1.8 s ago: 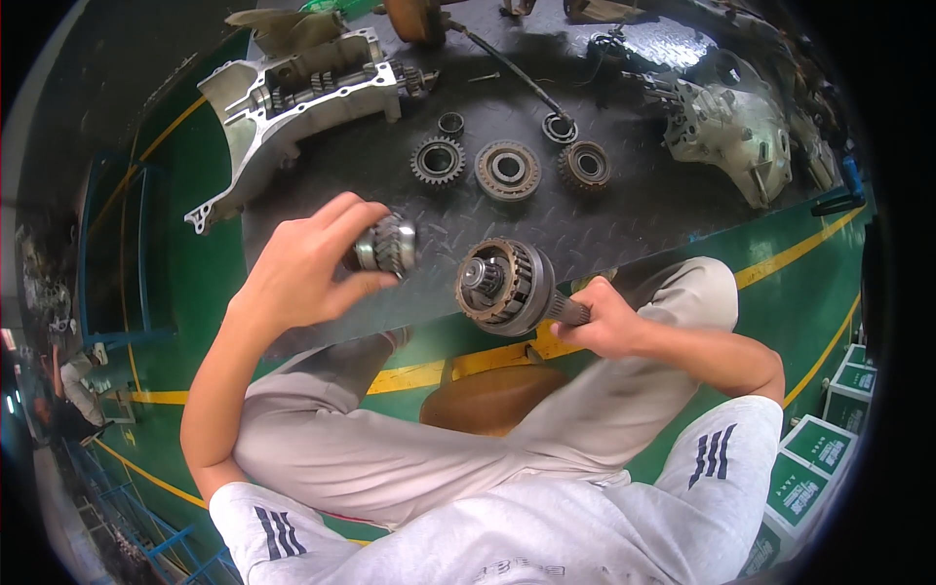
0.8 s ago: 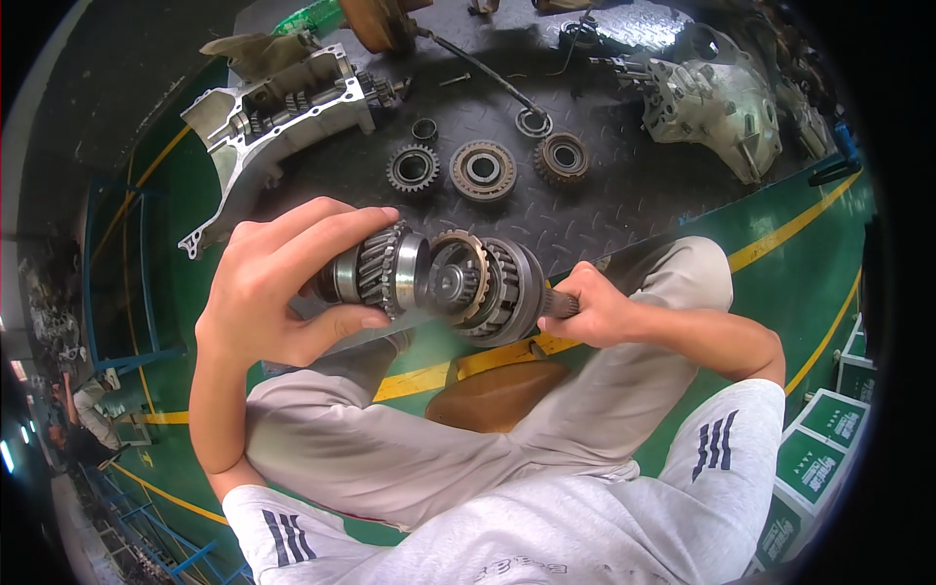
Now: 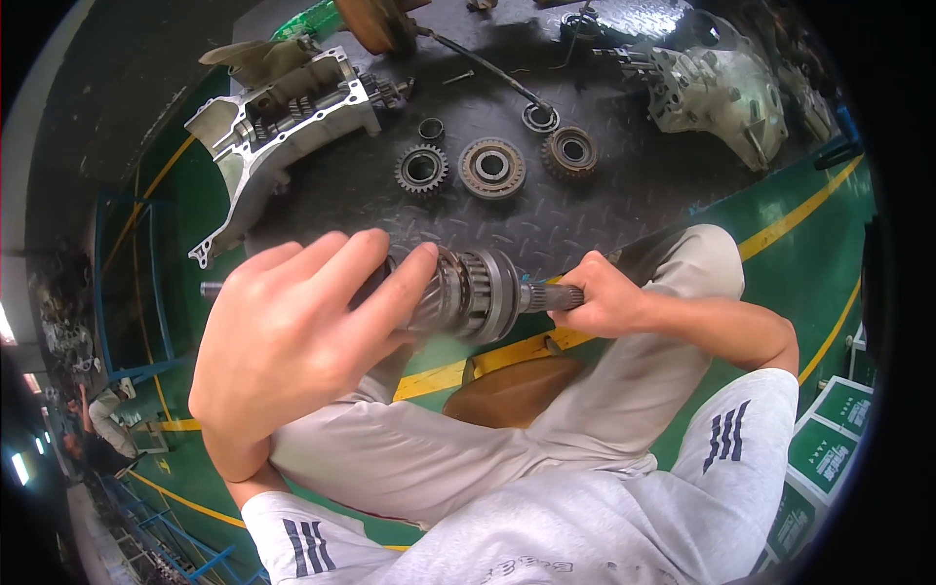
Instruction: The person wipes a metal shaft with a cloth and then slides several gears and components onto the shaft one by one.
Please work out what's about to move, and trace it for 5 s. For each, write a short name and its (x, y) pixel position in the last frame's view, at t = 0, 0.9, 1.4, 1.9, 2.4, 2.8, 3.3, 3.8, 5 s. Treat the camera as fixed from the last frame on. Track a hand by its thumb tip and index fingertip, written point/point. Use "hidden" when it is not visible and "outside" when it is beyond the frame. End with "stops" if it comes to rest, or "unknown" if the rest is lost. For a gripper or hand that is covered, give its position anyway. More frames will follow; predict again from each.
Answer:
long splined main shaft with gear hub: (519, 297) (575, 239) (571, 233) (549, 228) (560, 218) (580, 219) (602, 179) (577, 180) (516, 252)
short input shaft with helical gear and bearing: (383, 285) (534, 51) (534, 67) outside (300, 157) (324, 206) (325, 208) stops
brass toothed synchronizer ring: (456, 291) (587, 183) (604, 209) (539, 185) (535, 198) (556, 197) (578, 119) (549, 147) (523, 238)
grooved steel synchronizer sleeve: (499, 295) (571, 220) (573, 241) (553, 225) (573, 245) (588, 241) (605, 183) (582, 205) (535, 256)
left hand: (392, 342)/(422, 263) (570, 242)/(532, 90) (581, 244)/(509, 65) (682, 189)/outside (346, 172)/(312, 137) (366, 215)/(324, 193) (363, 218)/(320, 195) (325, 220)/(300, 190) (547, 332)/(528, 144)
right hand: (557, 315)/(568, 309) (555, 287)/(593, 281) (548, 276)/(580, 279) (544, 299)/(579, 298) (553, 291)/(585, 290) (556, 291)/(545, 279) (563, 273)/(610, 270) (557, 275)/(600, 274) (539, 309)/(564, 307)

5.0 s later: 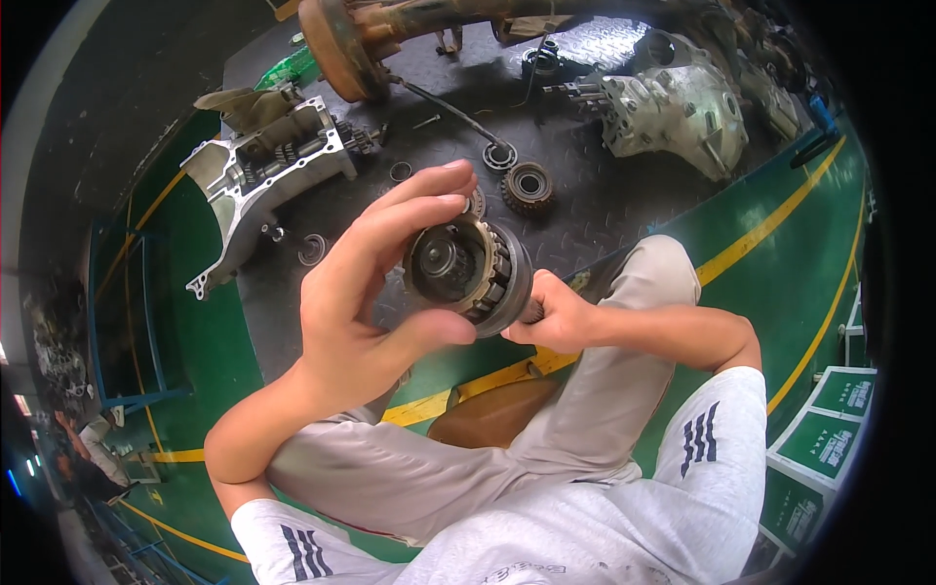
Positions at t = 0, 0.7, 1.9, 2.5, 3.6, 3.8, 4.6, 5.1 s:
long splined main shaft with gear hub: (480, 281) (475, 296) (472, 300) (500, 255) (485, 282) (490, 285) (478, 306) (406, 239)
short input shaft with helical gear and bearing: (307, 249) (307, 249) (307, 249) (307, 249) (335, 211) (354, 233) (347, 305) (358, 290)
brass toothed synchronizer ring: (450, 266) (454, 288) (451, 293) (497, 247) (462, 268) (464, 265) (416, 302) (353, 277)
grooved steel synchronizer sleeve: (497, 284) (500, 298) (496, 302) (513, 270) (496, 281) (495, 279) (449, 305) (362, 281)
left hand: (478, 341)/(452, 192) (448, 388)/(449, 219) (442, 371)/(453, 212) (276, 237)/(264, 210) (182, 192)/(236, 119) (221, 216)/(264, 137) (303, 325)/(280, 294) (340, 281)/(351, 307)
right hand: (503, 331)/(527, 329) (506, 333)/(529, 326) (507, 334)/(530, 329) (510, 313)/(536, 311) (506, 324)/(532, 320) (506, 326)/(531, 320) (533, 327)/(546, 320) (486, 199)/(497, 156)

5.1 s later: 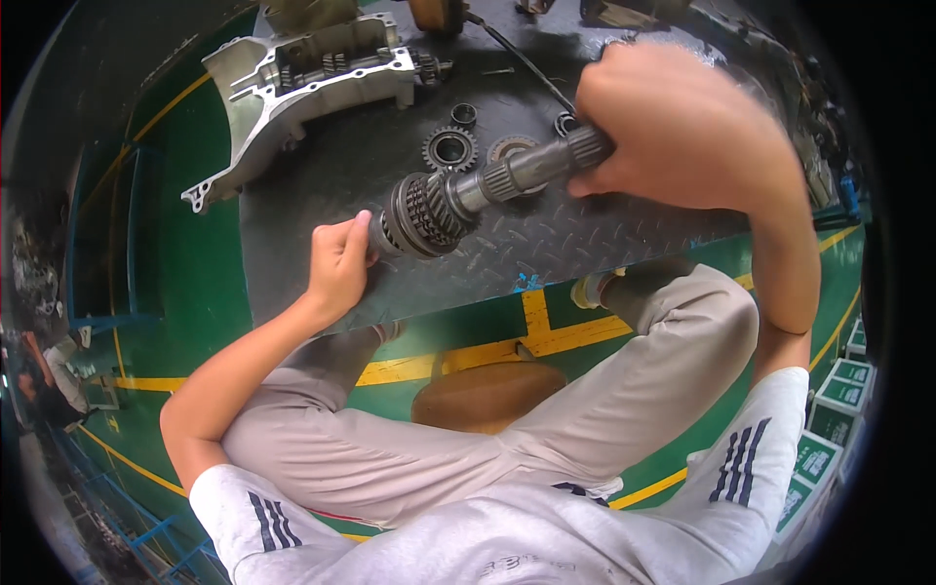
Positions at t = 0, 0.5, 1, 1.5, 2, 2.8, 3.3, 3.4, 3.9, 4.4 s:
long splined main shaft with gear hub: (490, 184) (512, 160) (498, 193) (493, 217) (490, 220) (476, 218) (477, 223) (476, 226) (465, 237) (460, 231)
short input shaft with helical gear and bearing: (383, 231) (400, 202) (394, 214) (400, 223) (400, 227) (371, 229) (371, 236) (370, 236) (360, 238) (351, 233)
brass toothed synchronizer ring: (412, 214) (429, 192) (427, 207) (432, 220) (425, 224) (408, 224) (408, 229) (407, 231) (396, 235) (389, 230)
grooved steel synchronizer sleeve: (395, 222) (374, 215) (372, 217) (384, 223) (382, 227) (392, 224) (394, 228) (393, 230) (384, 233) (378, 229)
left hand: (372, 217)/(375, 250) (370, 199)/(382, 224) (351, 187)/(355, 208) (360, 220)/(373, 201) (384, 274)/(395, 190) (390, 261)/(397, 191) (395, 261)/(407, 192) (398, 264)/(409, 193) (391, 268)/(407, 199) (385, 268)/(403, 196)
right hand: (593, 169)/(619, 129) (621, 154)/(648, 123) (567, 208)/(592, 189) (545, 236)/(569, 227) (543, 240)/(567, 230) (537, 241)/(565, 228) (539, 249)/(569, 235) (539, 249)/(569, 235) (534, 262)/(564, 249) (531, 258)/(568, 241)

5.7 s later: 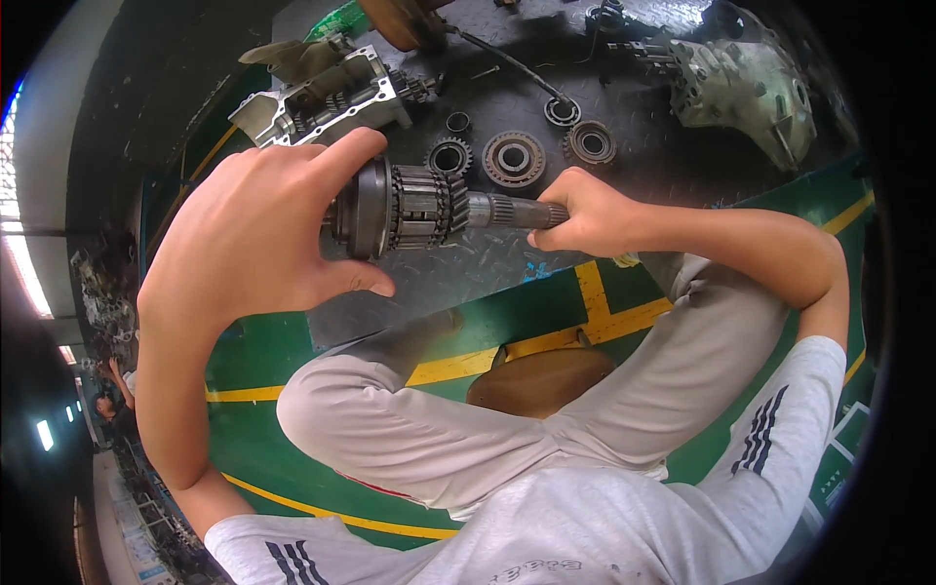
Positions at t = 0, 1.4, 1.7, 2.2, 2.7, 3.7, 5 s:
long splined main shaft with gear hub: (475, 209) (559, 128) (552, 102) (550, 125) (541, 138) (522, 169) (521, 253)
short input shaft with helical gear and bearing: (336, 212) (335, 195) (329, 180) (306, 214) (332, 196) (350, 197) (350, 197)
brass toothed synchronizer ring: (395, 208) (498, 96) (491, 56) (485, 89) (473, 103) (453, 150) (455, 229)
grooved steel synchronizer sleeve: (370, 208) (341, 207) (340, 189) (322, 218) (342, 211) hidden (407, 228)
left hand: (356, 283)/(365, 148) (332, 213)/(343, 190) (338, 207)/(341, 165) (342, 236)/(319, 192) (364, 222)/(345, 186) (299, 188)/(287, 135) (434, 270)/(416, 157)
right hand: (539, 239)/(556, 237) (586, 209)/(614, 214) (581, 195)/(611, 198) (581, 206)/(619, 212) (575, 215)/(605, 220) (569, 227)/(601, 229) (558, 290)/(569, 290)

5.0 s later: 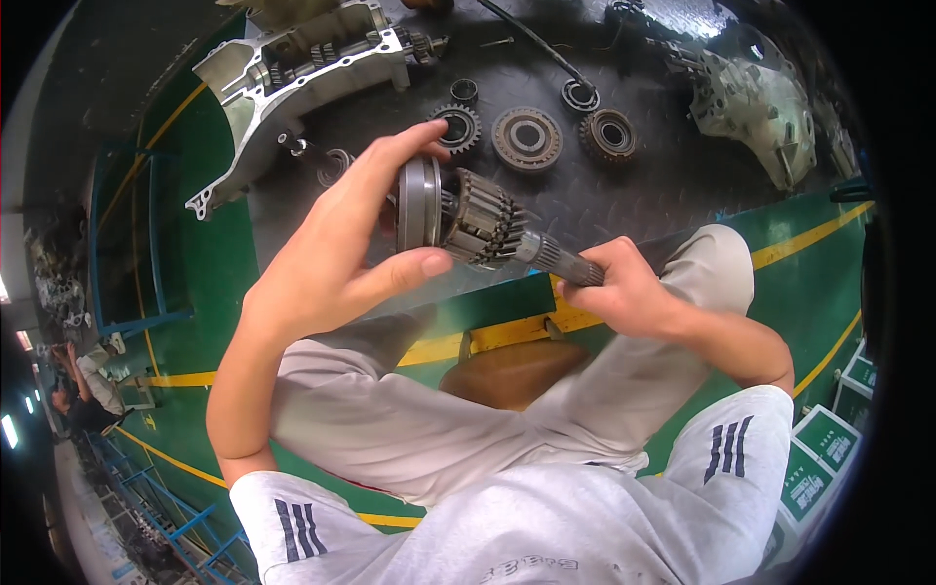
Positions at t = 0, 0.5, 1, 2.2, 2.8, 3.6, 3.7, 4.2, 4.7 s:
long splined main shaft with gear hub: (524, 244) (513, 260) (511, 261) (515, 250) (511, 256) (511, 253) (510, 251) (499, 283) (496, 269)
brass toothed synchronizer ring: (450, 212) (437, 232) (440, 229) hidden hidden hidden hidden (418, 207) (418, 207)
grooved steel synchronizer sleeve: (420, 209) (434, 225) (425, 223) (404, 213) (400, 219) (431, 194) (434, 202) (423, 244) (420, 233)
left hand: (457, 267)/(432, 122) (465, 298)/(449, 138) (450, 283)/(458, 153) (413, 232)/(412, 178) (400, 271)/(433, 155) (418, 236)/(429, 143) (429, 268)/(431, 145) (424, 300)/(433, 204) (416, 293)/(431, 195)
right hand: (565, 289)/(573, 288) (570, 301)/(573, 297) (573, 303)/(571, 295) (571, 298)/(577, 296) (573, 300)/(574, 296) (580, 306)/(585, 304) (580, 305)/(586, 305) (583, 323)/(592, 323) (580, 320)/(595, 323)

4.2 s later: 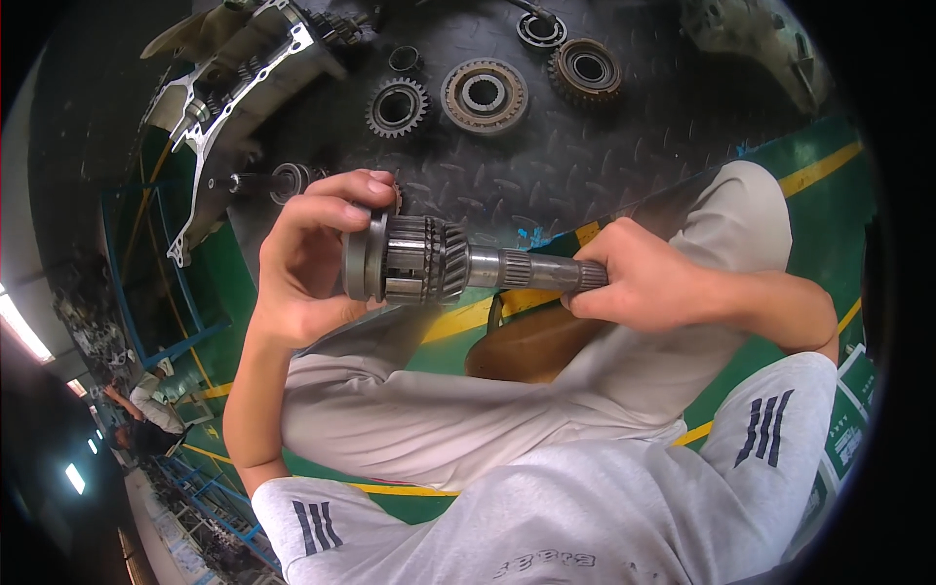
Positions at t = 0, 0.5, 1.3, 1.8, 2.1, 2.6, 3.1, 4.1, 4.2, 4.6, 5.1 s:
long splined main shaft with gear hub: (483, 266) (476, 251) (555, 324) (593, 308) (587, 342) (612, 382) (616, 391) (625, 414) (621, 429) (591, 356) (580, 363)
grooved steel synchronizer sleeve: (366, 254) (364, 241) (442, 392) (444, 402) (449, 420) (465, 452) (470, 461) (469, 481) (468, 490) (461, 441) (497, 436)
left hand: (386, 309)/(360, 213) (380, 301)/(361, 199) (477, 458)/(443, 270) (495, 471)/(415, 253) (501, 484)/(435, 279) (503, 515)/(476, 315) (506, 518)/(491, 320) (504, 537)/(552, 388) (497, 544)/(560, 403) (518, 498)/(489, 272) (546, 492)/(572, 283)
right hand: (584, 301)/(598, 297) (581, 298)/(601, 297) (577, 317)/(578, 310) (567, 322)/(554, 315) (571, 323)/(565, 313) (580, 328)/(560, 319) (580, 329)/(566, 314) (587, 337)/(603, 323) (586, 345)/(603, 328) (585, 339)/(537, 313) (582, 328)/(538, 293)

